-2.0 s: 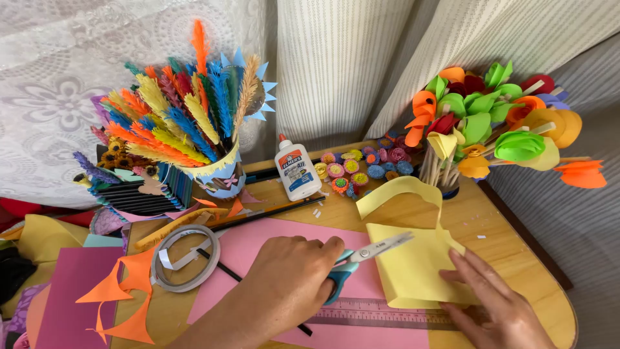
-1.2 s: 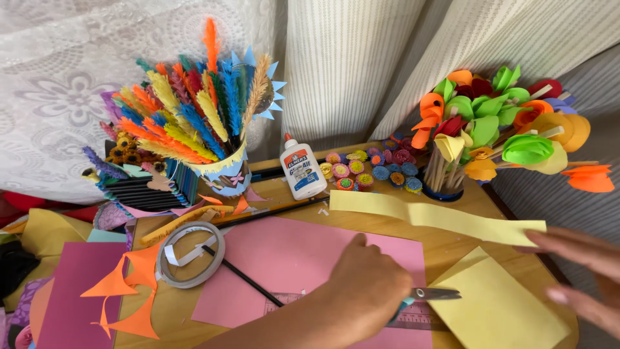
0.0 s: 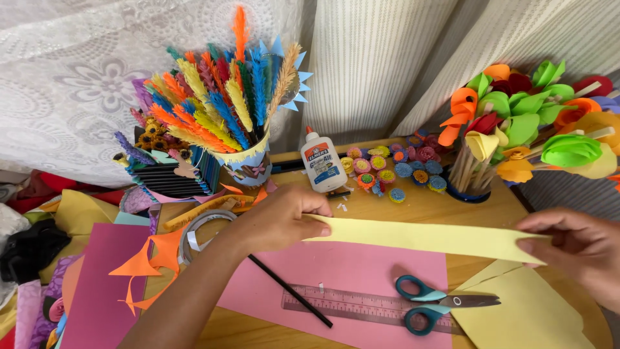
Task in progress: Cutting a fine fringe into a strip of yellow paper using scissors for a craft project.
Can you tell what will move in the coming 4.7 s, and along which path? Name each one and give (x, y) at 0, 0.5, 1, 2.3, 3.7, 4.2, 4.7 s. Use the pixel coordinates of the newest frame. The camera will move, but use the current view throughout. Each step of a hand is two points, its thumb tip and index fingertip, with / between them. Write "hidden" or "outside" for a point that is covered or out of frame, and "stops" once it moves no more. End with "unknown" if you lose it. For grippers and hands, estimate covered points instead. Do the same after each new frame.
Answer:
long yellow paper strip: (426, 238) (387, 243) (368, 240) (360, 237) stops
left hand: (329, 231)/(321, 234) (314, 228)/(311, 234) (304, 228)/(300, 229) (291, 229)/(286, 240) (309, 234)/(304, 247) stops
right hand: (521, 247)/(517, 227) (402, 253)/(388, 232) (372, 242)/(367, 236) (389, 244)/(367, 241) (387, 250)/(365, 243) stops

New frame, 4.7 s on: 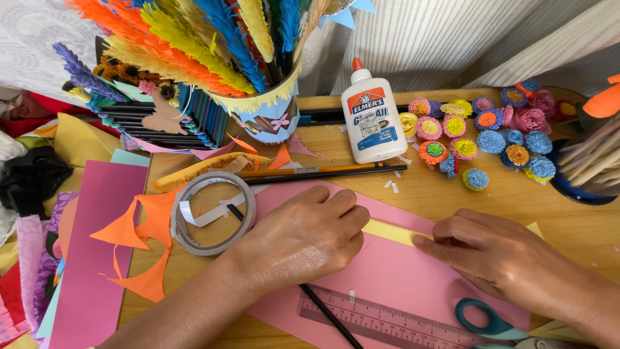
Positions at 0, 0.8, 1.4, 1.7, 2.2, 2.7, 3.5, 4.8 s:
long yellow paper strip: (412, 238) (410, 238) (409, 238) (415, 240) (445, 254) (444, 252) (446, 258) (446, 258)
left hand: (346, 224)/(335, 241) (344, 223)/(337, 240) (343, 223)/(334, 239) (342, 225)/(328, 240) (340, 226)/(328, 238) (340, 217)/(333, 232) (313, 208)/(303, 224) (312, 213)/(302, 232)
right hand: (445, 258)/(413, 242) (446, 253)/(412, 241) (445, 253)/(412, 241) (449, 258)/(416, 249) (415, 242)/(420, 254) (421, 237)/(362, 223) (412, 245)/(354, 235) (429, 221)/(350, 221)

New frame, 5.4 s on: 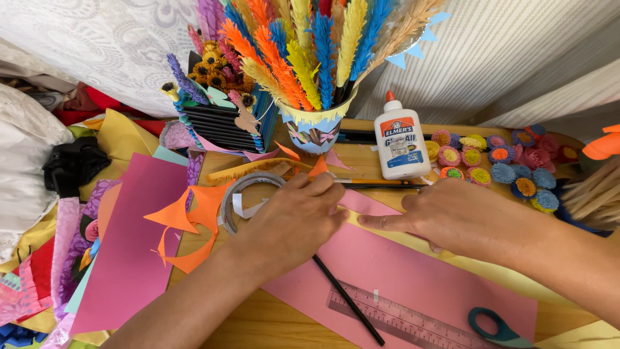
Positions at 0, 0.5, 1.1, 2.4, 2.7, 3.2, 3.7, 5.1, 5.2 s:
long yellow paper strip: (463, 262) (461, 259) (458, 259) (461, 257) (458, 256) (453, 255) stops
left hand: (329, 220)/(329, 216) (375, 250)/(389, 191) (409, 299)/(383, 217) (426, 312)/(401, 225) (437, 315)/(421, 225) stops
right hand: (434, 218)/(361, 222) (429, 224)/(381, 226) (431, 247)/(405, 238) (477, 281)/(454, 263) (505, 266)/(458, 255) (494, 293)/(462, 261) (498, 297)/(466, 260) (484, 289)/(461, 258) (483, 289)/(461, 258)

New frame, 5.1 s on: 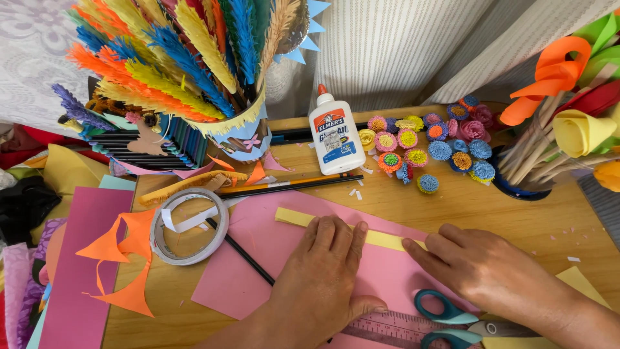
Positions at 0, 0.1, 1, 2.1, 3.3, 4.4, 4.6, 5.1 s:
long yellow paper strip: (399, 243) (399, 243) (385, 240) (388, 243) stops
left hand: (386, 306)/(362, 221) (385, 306)/(362, 221) (405, 312)/(363, 221) (401, 319)/(373, 223) (423, 333)/(393, 230) (398, 298)/(386, 229) stops
right hand: (436, 271)/(410, 244) (434, 272)/(410, 244) (411, 271)/(392, 243) (446, 282)/(417, 252) (441, 278)/(416, 252) (453, 279)/(423, 252) (452, 281)/(422, 254) (438, 283)/(423, 257)

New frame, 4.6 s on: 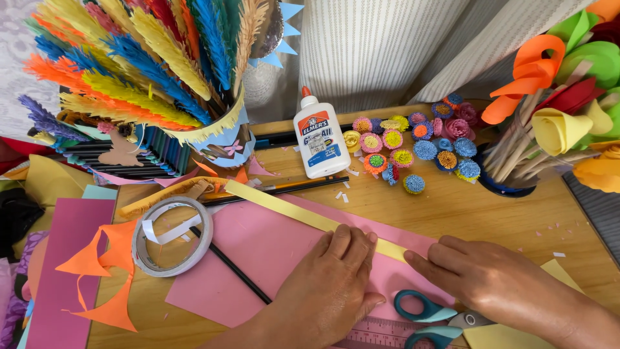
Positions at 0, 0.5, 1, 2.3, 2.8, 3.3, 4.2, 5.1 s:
long yellow paper strip: (377, 245) (377, 245) (377, 246) (366, 239) (366, 238) (351, 235) (337, 228) (336, 228)
left hand: (385, 301)/(371, 232) (386, 302)/(372, 232) (385, 301)/(372, 234) (385, 301)/(379, 236) (383, 301)/(380, 237) (385, 297)/(378, 237) (391, 305)/(418, 249) (387, 298)/(412, 247)
right hand: (440, 280)/(410, 255) (426, 283)/(410, 257) (433, 283)/(409, 256) (451, 291)/(433, 260) (451, 290)/(430, 261) (456, 284)/(425, 267) (464, 275)/(421, 274) (461, 263)/(418, 264)

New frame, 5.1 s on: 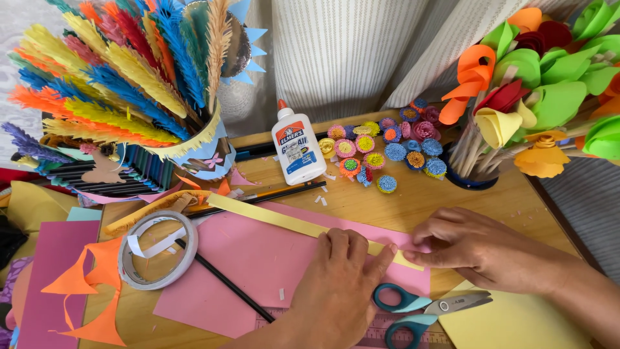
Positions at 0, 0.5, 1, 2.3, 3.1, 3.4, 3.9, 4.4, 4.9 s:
teal-handled scissors: (431, 309) (431, 309) (431, 309) (431, 309) (431, 309) (431, 309) (432, 305) (391, 280) (350, 237)
long yellow paper strip: (318, 231) (317, 230) (319, 234) (386, 220) (470, 224) (509, 245) (525, 239) (538, 228) (470, 248)
left hand: (371, 294)/(391, 243) (375, 291)/(392, 243) (309, 220)/(312, 217) (384, 253)/(381, 243) (314, 198)/(315, 197) (353, 197)/(351, 180) (407, 296)/(405, 288) (385, 294)/(365, 275) (321, 276)/(305, 255)
right hand: (434, 253)/(395, 257) (441, 265)/(404, 261) (390, 253)/(372, 245) (404, 204)/(361, 225) (471, 211)/(396, 183) (389, 205)/(388, 188) (410, 193)/(403, 185) (427, 182)/(422, 170) (357, 184)/(319, 178)

